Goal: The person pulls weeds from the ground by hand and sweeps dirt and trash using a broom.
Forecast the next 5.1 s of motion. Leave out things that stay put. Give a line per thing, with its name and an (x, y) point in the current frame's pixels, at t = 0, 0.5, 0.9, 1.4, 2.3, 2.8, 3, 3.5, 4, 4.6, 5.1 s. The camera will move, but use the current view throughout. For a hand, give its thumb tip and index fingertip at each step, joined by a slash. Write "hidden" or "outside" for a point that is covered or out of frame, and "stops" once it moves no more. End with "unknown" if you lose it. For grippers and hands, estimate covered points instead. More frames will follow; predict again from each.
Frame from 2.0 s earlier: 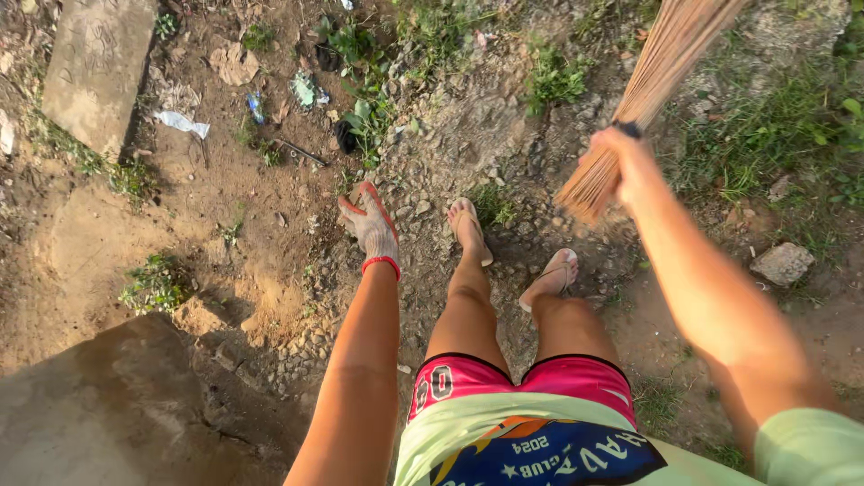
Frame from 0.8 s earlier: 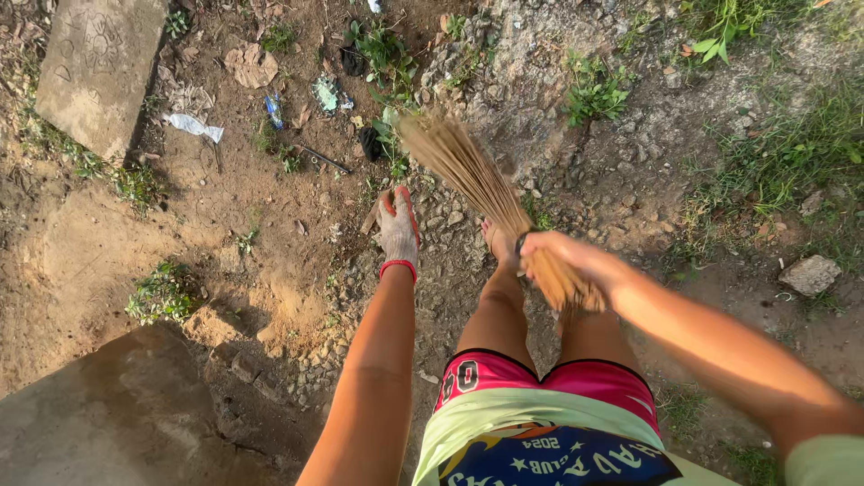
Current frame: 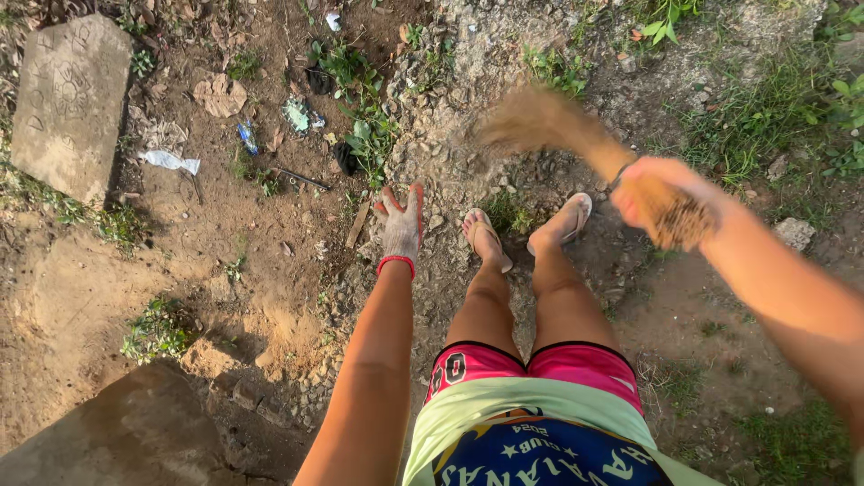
stick broom: (591, 146) (708, 95) (720, 66) outside (789, 64) outside outside (848, 247) outside outside (853, 55)
left hand: (413, 185)/(383, 187) (453, 167)/(420, 170) (503, 134)/(465, 133) (515, 135)/(476, 139) (522, 139)/(523, 137) (600, 102)/(566, 93) (644, 90)/(591, 64) (672, 53)/(662, 16) (726, 7)/outside (678, 33)/(683, 2) (719, 1)/outside
right hand: (631, 173)/(624, 184) (746, 152)/(728, 157) (690, 141)/(688, 136) (690, 27)/(679, 40) (822, 150)/(791, 162) (833, 204)/(799, 193) (842, 266)/(838, 238) (862, 244)/(826, 239) (835, 266)/(802, 257) (862, 161)/(840, 154) (798, 103)/(763, 95)

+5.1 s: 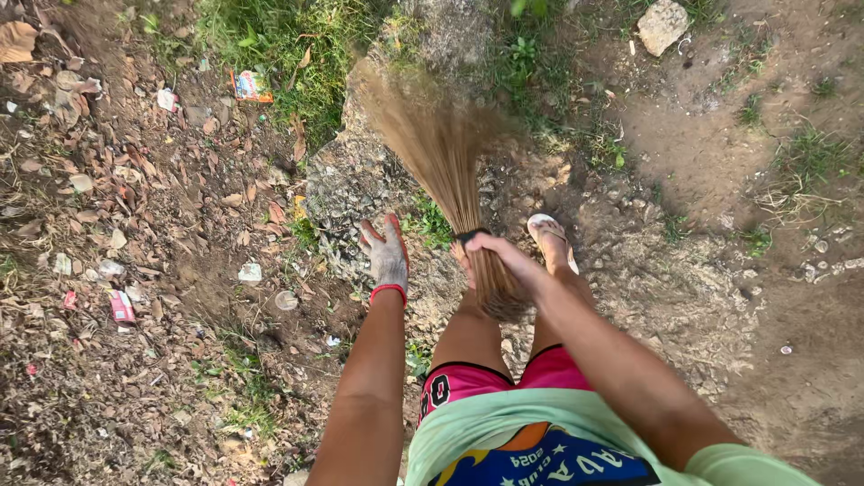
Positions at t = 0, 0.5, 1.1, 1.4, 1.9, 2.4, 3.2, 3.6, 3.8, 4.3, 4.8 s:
stick broom: (454, 186) (531, 175) (479, 169) (454, 150) (399, 96) (374, 145) (466, 126) (427, 53) (498, 19) outside outside
left hand: (391, 218)/(364, 218) (375, 228)/(347, 233) (381, 210)/(352, 215) (362, 211)/(337, 216) (344, 219)/(324, 231) (330, 225)/(313, 243) (351, 241)/(345, 253) (362, 190)/(347, 207) (355, 159)/(339, 176) (342, 24)/(323, 44) outside
right hand: (473, 246)/(461, 250) (515, 219)/(512, 215) (478, 215)/(473, 222) (444, 237)/(460, 211) (415, 180)/(427, 151) (435, 209)/(438, 206) (496, 101)/(512, 125) (498, 88)/(496, 55) (529, 106)/(537, 77) outside outside

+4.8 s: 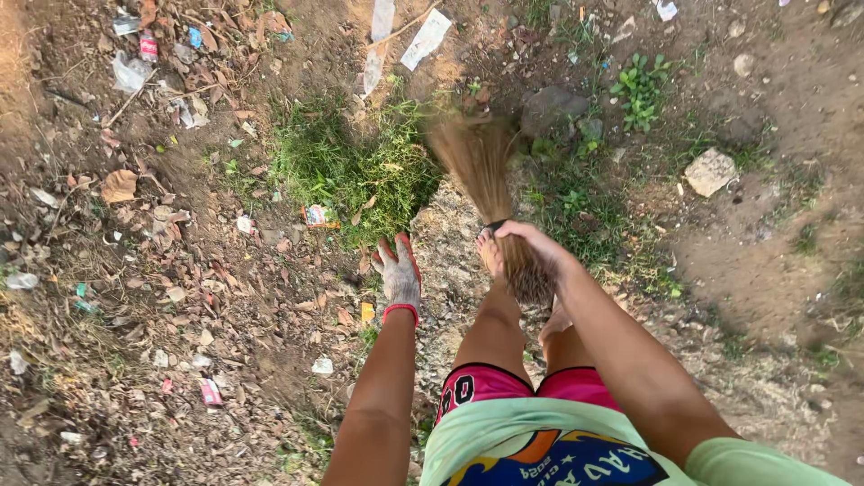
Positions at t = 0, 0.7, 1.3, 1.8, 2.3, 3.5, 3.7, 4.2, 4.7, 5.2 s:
stick broom: (491, 196) (462, 156) (843, 74) (668, 55) outside outside outside outside outside outside
left hand: (399, 242)/(379, 240) (412, 224)/(394, 221) (476, 103)/(449, 103) (553, 32)/(517, 36) (567, 23)/(526, 31) outside outside outside outside outside
right hand: (501, 239)/(487, 244) (498, 222)/(502, 194) (792, 98)/(755, 119) (761, 126)/(728, 117) (820, 5)/(782, 37) outside outside outside outside outside

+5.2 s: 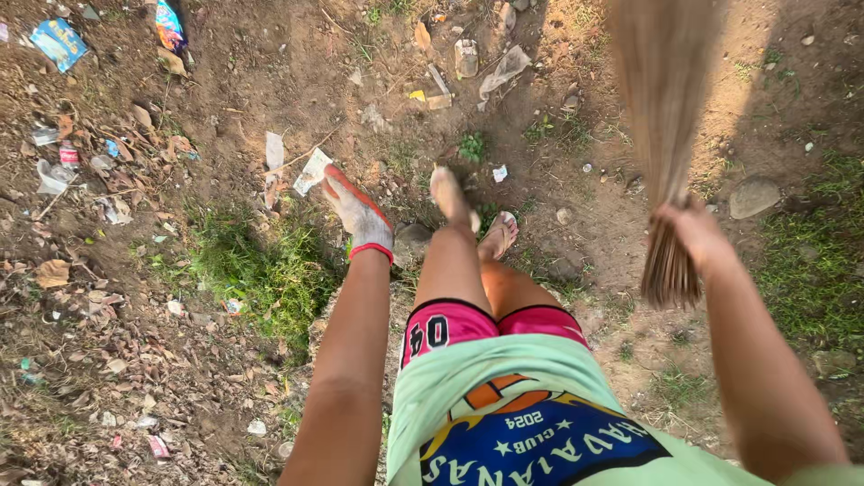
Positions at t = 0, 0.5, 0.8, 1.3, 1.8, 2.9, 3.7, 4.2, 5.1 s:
stick broom: (667, 146) (424, 161) (575, 61) (455, 87) outside outside outside outside outside
left hand: (329, 178)/(322, 177) (329, 136)/(324, 141) (303, 99)/(297, 109) (301, 92)/(301, 103) (329, 41)/(313, 60) outside outside outside outside/(261, 7)
right hand: (650, 209)/(648, 204) (466, 198)/(466, 214) (598, 127)/(594, 135) (467, 133)/(481, 132) (663, 39)/(669, 29) outside outside outside outside

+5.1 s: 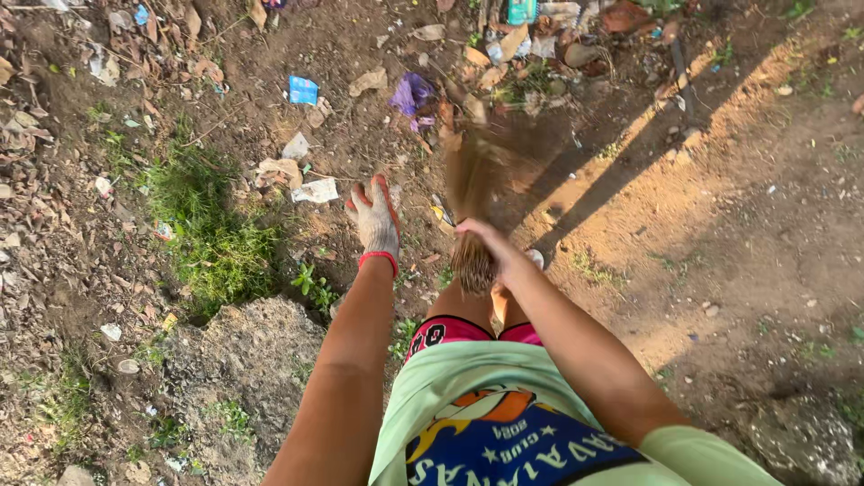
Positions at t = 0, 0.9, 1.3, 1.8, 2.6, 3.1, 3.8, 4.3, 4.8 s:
stick broom: (473, 200) (506, 138) (598, 120) (713, 64) outside outside outside outside outside
left hand: (375, 180)/(354, 184) (364, 173)/(344, 180) (406, 145)/(384, 154) (479, 79)/(453, 94) (489, 76)/(460, 94) (496, 66)/(468, 90) (496, 68)/(471, 95) (485, 87)/(463, 110) (475, 78)/(454, 102)
right hand: (467, 229)/(466, 239) (557, 237)/(566, 188) (604, 178)/(610, 162) (712, 148)/(717, 113) (761, 84)/(762, 21) (735, 48)/outside (742, 8)/outside outside (674, 67)/(677, 26)

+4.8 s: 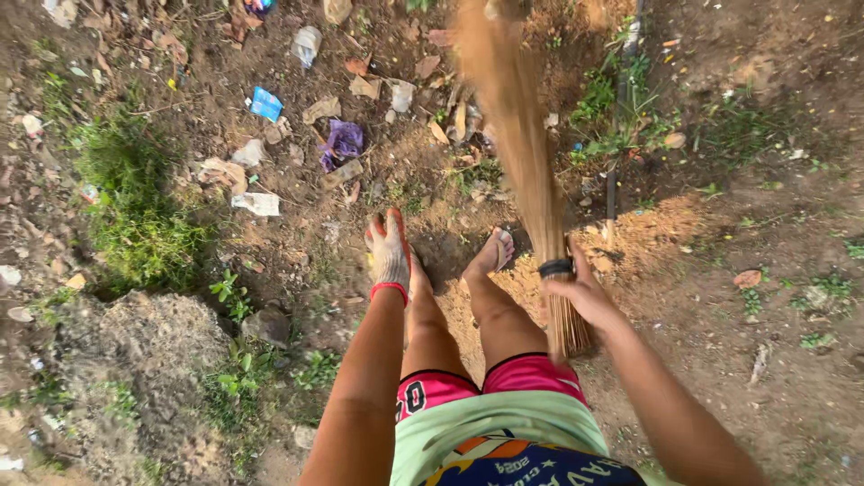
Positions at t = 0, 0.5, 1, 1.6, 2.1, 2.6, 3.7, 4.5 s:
stick broom: (535, 182) (460, 182) (480, 242) (453, 196) (463, 224) (489, 177) (377, 93) (346, 96)
left hand: (390, 211)/(375, 214) (392, 212)/(371, 215) (388, 214)/(368, 218) (389, 215)/(369, 217) (384, 213)/(364, 216) (378, 181)/(359, 184) (275, 127)/(267, 139) (271, 90)/(270, 100)
right hand: (539, 284)/(560, 238) (516, 268)/(502, 275) (487, 288)/(479, 295) (481, 256)/(474, 256) (475, 280)/(475, 275) (494, 219)/(481, 229) (353, 138)/(358, 148) (332, 134)/(338, 150)

